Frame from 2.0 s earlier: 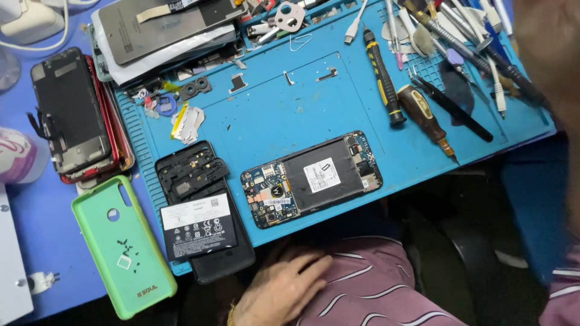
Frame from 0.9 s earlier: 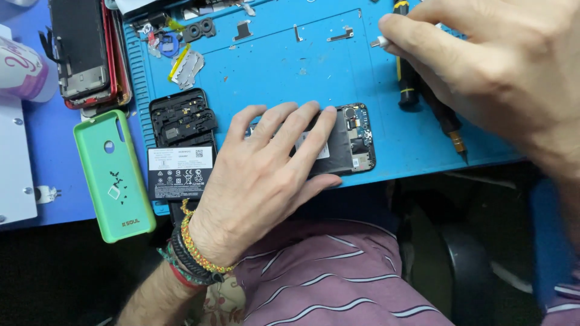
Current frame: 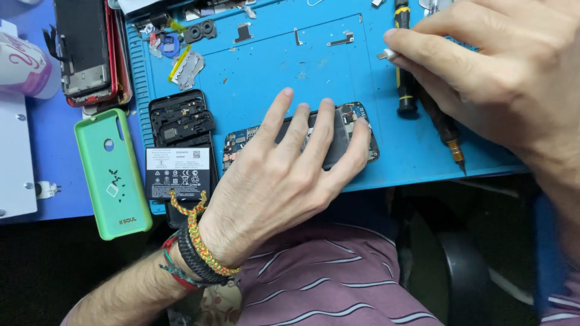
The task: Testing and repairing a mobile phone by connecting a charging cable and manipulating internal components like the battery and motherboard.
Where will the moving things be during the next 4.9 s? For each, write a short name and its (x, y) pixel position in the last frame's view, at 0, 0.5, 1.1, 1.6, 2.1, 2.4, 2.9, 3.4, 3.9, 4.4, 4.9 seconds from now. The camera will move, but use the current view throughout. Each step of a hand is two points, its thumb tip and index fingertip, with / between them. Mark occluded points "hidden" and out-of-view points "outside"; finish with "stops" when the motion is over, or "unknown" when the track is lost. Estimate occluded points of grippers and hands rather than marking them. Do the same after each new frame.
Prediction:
opened smartphone: (304, 145) (315, 129) (307, 132) (300, 119) (303, 115) (302, 115) (304, 116) stops
white charging cable: (388, 54) (395, 60) (393, 62) (402, 54) (391, 63) (384, 65) (383, 67) stops
left hand: (339, 148)/(359, 122) (367, 120)/(366, 107) (371, 101)/(367, 105) (349, 104)/(357, 81) (364, 95)/(362, 76) (370, 90)/(364, 75) (371, 87)/(366, 76) (375, 91)/(367, 80) (371, 94)/(366, 79) stops
right hand: (384, 46)/(394, 39) (402, 50)/(398, 42) (409, 52)/(400, 44) (428, 36)/(421, 41) (431, 39)/(400, 43) (414, 39)/(394, 45) (408, 42)/(397, 48) (408, 37)/(394, 49) (401, 32)/(393, 49) (400, 36)/(391, 50) (401, 38)/(386, 48)

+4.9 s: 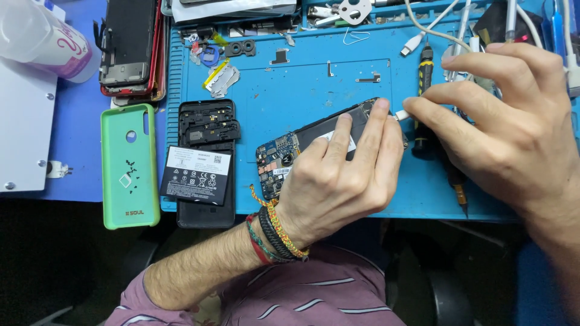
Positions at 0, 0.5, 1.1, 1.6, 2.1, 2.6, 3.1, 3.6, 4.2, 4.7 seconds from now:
opened smartphone: (326, 147) (328, 141) (276, 162) (333, 129) (332, 124) (331, 118) (335, 119) (327, 121) (323, 120) (320, 119)
white charging cable: (401, 115) hidden hidden hidden hidden (409, 96) (414, 95) (413, 96) (405, 96) (407, 94)
left hand: (392, 138)/(391, 121) (377, 128)/(381, 134) (368, 130)/(371, 129) (197, 270)/(214, 260) (284, 241)/(292, 231) (286, 238)/(293, 232) (296, 286)/(310, 280) (284, 212)/(186, 130) (281, 202)/(209, 112) (292, 192)/(224, 120)
right hand: (425, 95)/(411, 100) (406, 132)/(405, 106) (402, 124)/(404, 106) (397, 117)/(399, 91) (398, 109)/(401, 76) (393, 105)/(400, 64) (392, 105)/(401, 64) (392, 110)/(394, 70) (389, 109)/(388, 76) (386, 110)/(388, 73)

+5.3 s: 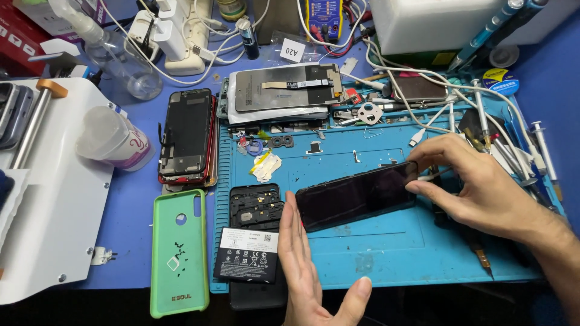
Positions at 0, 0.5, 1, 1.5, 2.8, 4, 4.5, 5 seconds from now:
opened smartphone: (356, 197) (359, 194) (366, 186) (366, 190) (355, 195) (362, 201) (408, 213) (380, 226)
left hand: (365, 278)/(287, 203) (352, 276)/(284, 205) (339, 276)/(272, 208) (339, 274)/(273, 208) (355, 272)/(282, 202) (355, 279)/(283, 212) (355, 292)/(326, 269) (372, 266)/(371, 256)
right hand: (412, 187)/(409, 160) (413, 187)/(412, 156) (412, 179)/(416, 147) (413, 182)/(414, 147) (411, 186)/(409, 157) (418, 191)/(422, 163) (462, 207)/(455, 192) (421, 207)/(430, 201)

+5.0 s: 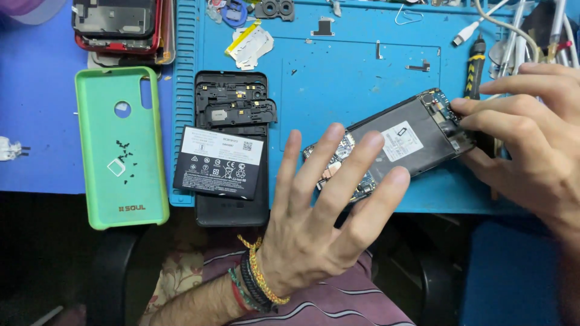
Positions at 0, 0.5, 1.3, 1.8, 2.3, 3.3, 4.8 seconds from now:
opened smartphone: (390, 147) (401, 143) (386, 131) (390, 132) (390, 132) (386, 135) (356, 138)
black and yellow screwdriver: (475, 77) (475, 77) (475, 77) (475, 77) (494, 126) hidden hidden
left hand: (388, 193)/(398, 182) (390, 193)/(410, 104) (370, 169)/(392, 64) (377, 167)/(398, 63) (380, 169)/(404, 62) (379, 171)/(402, 71) outside/(192, 317)
right hand: (448, 128)/(469, 120) (448, 122)/(464, 118) (433, 143)/(449, 105) (435, 153)/(466, 124) (473, 184)/(471, 173) (550, 214)/(543, 178) (209, 196)/(200, 166)

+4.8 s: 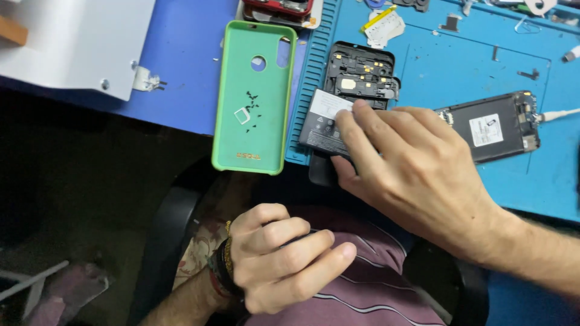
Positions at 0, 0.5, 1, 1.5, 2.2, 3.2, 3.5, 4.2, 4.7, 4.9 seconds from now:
black phone battery: (328, 124) (346, 125) (506, 162) (560, 136) (484, 132) (479, 134) (486, 133) (483, 133) stops
left hand: (330, 256)/(350, 249) (332, 261)/(338, 262) (510, 170)/(502, 156) (570, 191)/(559, 133) (449, 176)/(449, 108) (448, 176)/(452, 106) (447, 178)/(450, 102) (443, 184)/(450, 103) (442, 185)/(452, 110) (442, 186)/(456, 105)
right hand: (339, 152)/(349, 120) (353, 168)/(350, 138) (544, 155)/(543, 118) (548, 175)/outside (513, 157)/(501, 90) (507, 160)/(487, 100) (513, 156)/(500, 103) (514, 156)/(494, 105) (507, 157)/(482, 100) (505, 156)/(481, 100)

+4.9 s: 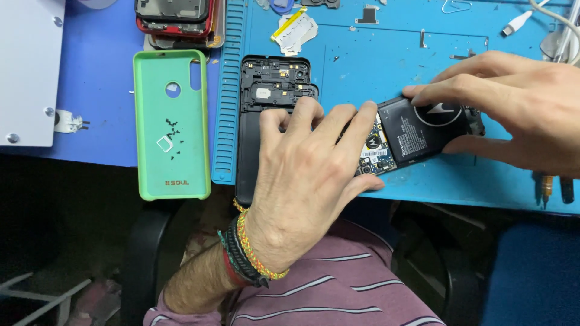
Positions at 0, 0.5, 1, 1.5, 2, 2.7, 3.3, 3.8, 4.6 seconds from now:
opened smartphone: (395, 136) (399, 132) (400, 129) (399, 127) (399, 127) (428, 129) (440, 124) (428, 122) (450, 111)
black phone battery: (423, 127) (424, 120) (424, 120) (424, 120) (424, 120) (424, 120) (424, 120) (425, 114) (437, 104)
left hand: (380, 188)/(368, 105) (380, 188)/(371, 91) (382, 188)/(374, 91) (387, 189)/(381, 74) (387, 187)/(378, 68) (419, 170)/(431, 91) (437, 134)/(462, 102) (450, 135)/(480, 99) (444, 142)/(436, 111)
right hand: (452, 147)/(413, 90) (519, 113)/(512, 71) (477, 131)/(471, 114) (471, 133)/(466, 117) (449, 165)/(463, 119) (509, 125)/(509, 98) (517, 124)/(500, 93) (515, 117)/(499, 90) (511, 97)/(502, 83)

